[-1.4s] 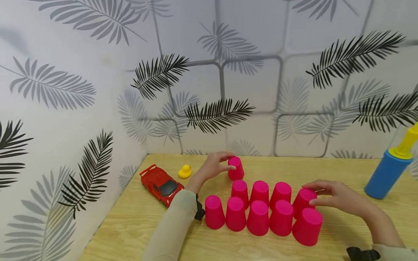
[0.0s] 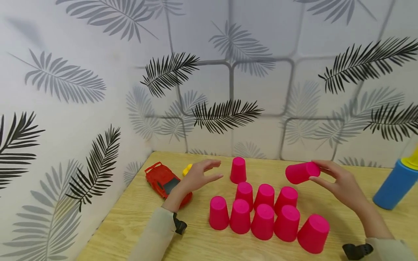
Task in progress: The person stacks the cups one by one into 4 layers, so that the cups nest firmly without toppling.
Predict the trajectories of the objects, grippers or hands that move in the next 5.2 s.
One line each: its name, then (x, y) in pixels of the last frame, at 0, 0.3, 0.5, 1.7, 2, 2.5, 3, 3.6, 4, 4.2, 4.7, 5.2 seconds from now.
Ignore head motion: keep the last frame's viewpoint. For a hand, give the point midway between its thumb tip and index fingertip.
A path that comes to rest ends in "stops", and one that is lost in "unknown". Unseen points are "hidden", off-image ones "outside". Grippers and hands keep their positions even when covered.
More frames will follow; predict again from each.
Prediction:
pink plastic cup: (302, 173) (287, 168) (277, 169) (253, 172) (252, 171) (256, 174) stops
pink plastic cup: (219, 212) (219, 212) (219, 212) (217, 212) (218, 213) (216, 210) (224, 178) (264, 162) (273, 164) (276, 168) (274, 176) (274, 175)
left hand: (221, 166) (219, 183) (218, 191) (217, 198) (217, 198) (216, 196) (217, 169) (256, 156) (267, 157) (272, 161) (275, 169) (274, 165)
right hand: (304, 168) (290, 163) (282, 163) (254, 162) (252, 162) (270, 160) (304, 185) (313, 217) stops

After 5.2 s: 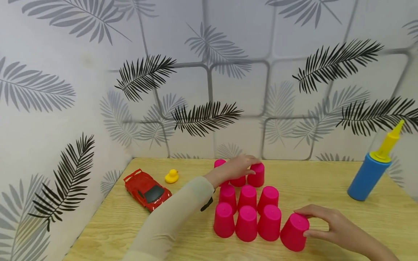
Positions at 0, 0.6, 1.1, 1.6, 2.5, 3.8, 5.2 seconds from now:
pink plastic cup: (224, 220) (224, 220) (224, 220) (224, 220) (223, 218) (212, 203) (227, 152)
pink plastic cup: (295, 231) (296, 231) (307, 197) (292, 176) (275, 176) stops
left hand: (255, 165) (254, 162) (234, 150) (219, 179) (220, 205) (209, 190) (224, 145)
right hand: (292, 216) (294, 215) (309, 193) (294, 172) (274, 167) (282, 171) (266, 208)

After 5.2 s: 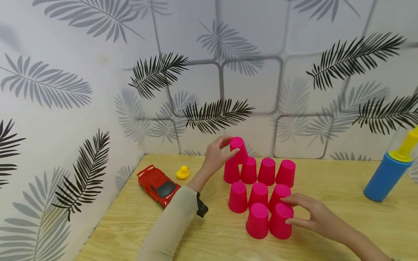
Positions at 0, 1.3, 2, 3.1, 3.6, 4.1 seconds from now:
pink plastic cup: (281, 220) (310, 214) (310, 172) (281, 152) stops
left hand: (235, 143) (227, 151) (233, 178) (236, 184) stops
right hand: (279, 206) (309, 201) (312, 170) (280, 144) (277, 143) (288, 146)

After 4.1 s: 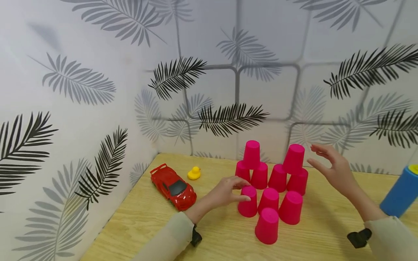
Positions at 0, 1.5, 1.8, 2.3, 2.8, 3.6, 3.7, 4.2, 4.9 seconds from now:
pink plastic cup: (248, 201) (272, 152) (275, 158) (274, 157) stops
pink plastic cup: (291, 207) (292, 207) (292, 207) (293, 207) (293, 207) (297, 205) (301, 202) (316, 177) (308, 135)
left hand: (247, 188) (270, 148) (275, 154) (275, 151) (272, 147) (268, 147) (266, 149) (259, 173) (267, 206)
right hand: (302, 153) (288, 193) (289, 194) (289, 194) (289, 195) (296, 192) (300, 190) (319, 171) (313, 132)

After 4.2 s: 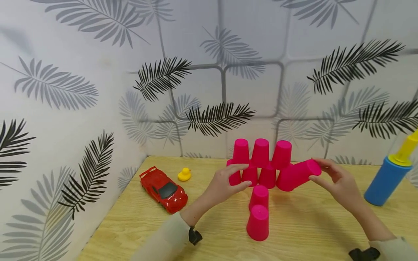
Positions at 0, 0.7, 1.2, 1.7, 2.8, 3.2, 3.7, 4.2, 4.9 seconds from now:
pink plastic cup: (302, 173) (293, 132) (281, 130) (275, 130) stops
pink plastic cup: (258, 223) (258, 223) (258, 222) (257, 222) (245, 206) (230, 160) (237, 131) (247, 130) (250, 129)
left hand: (247, 171) (256, 203) (256, 207) (255, 208) (242, 191) (225, 152) (231, 126) (243, 124) (249, 120)
right hand: (305, 166) (297, 128) (282, 124) (275, 122) (289, 135) (285, 155) (263, 179) (257, 187) (257, 188)

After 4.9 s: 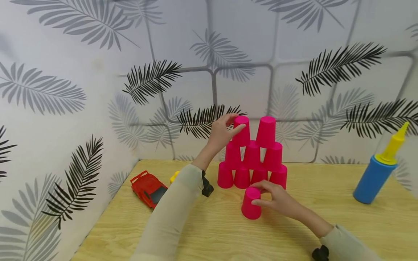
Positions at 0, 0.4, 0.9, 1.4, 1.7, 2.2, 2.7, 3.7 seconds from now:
pink plastic cup: (251, 203) (251, 202) (257, 197) (274, 162) (280, 139) (275, 109) (260, 104) (252, 106)
left hand: (240, 122) (240, 122) (227, 131) (223, 158) (224, 164) stops
right hand: (249, 190) (249, 191) (257, 184) (280, 155) (287, 134) (281, 104) (265, 96) (254, 99)

